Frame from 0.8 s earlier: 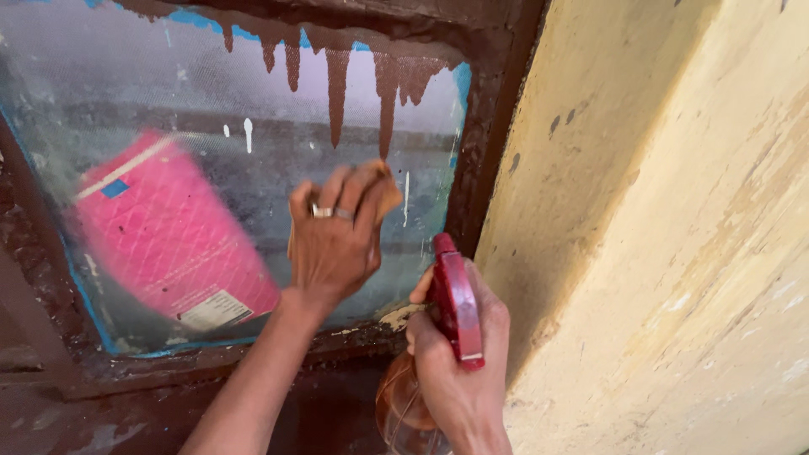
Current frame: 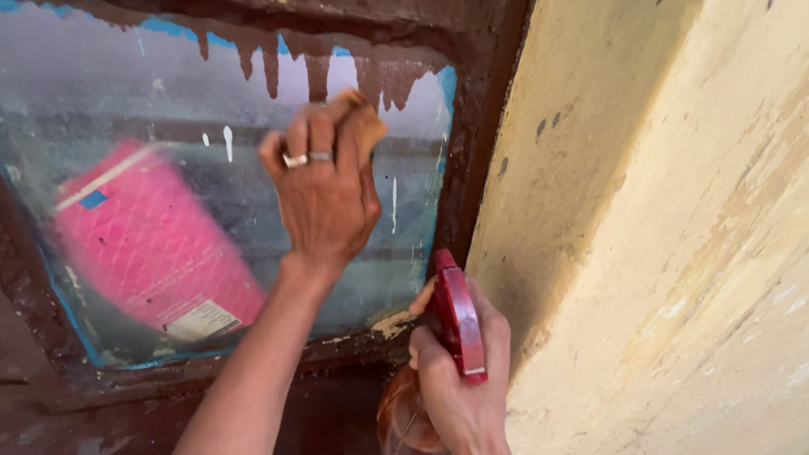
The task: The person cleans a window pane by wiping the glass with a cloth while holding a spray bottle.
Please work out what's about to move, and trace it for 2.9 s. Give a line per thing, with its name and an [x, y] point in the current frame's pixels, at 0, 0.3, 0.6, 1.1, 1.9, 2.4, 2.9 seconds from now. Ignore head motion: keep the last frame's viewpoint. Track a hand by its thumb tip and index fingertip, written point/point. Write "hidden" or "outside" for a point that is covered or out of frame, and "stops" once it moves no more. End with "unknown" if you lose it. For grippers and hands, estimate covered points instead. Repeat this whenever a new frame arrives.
orange cleaning cloth: [359, 129] [384, 143] [383, 169] [400, 168] [424, 100] [437, 88] [441, 73]
spray bottle with red trigger head: [435, 365] [436, 360] [441, 362] [456, 365] [469, 362] stops
left hand: [362, 161]/[358, 112] [384, 170]/[388, 123] [383, 188]/[389, 144] [400, 185]/[405, 144] [418, 130]/[432, 78] [429, 121]/[441, 68] [436, 91]/[456, 47]
right hand: [424, 332]/[420, 306] [425, 329]/[421, 303] [431, 331]/[427, 302] [447, 327]/[441, 298] [458, 335]/[449, 303] stops

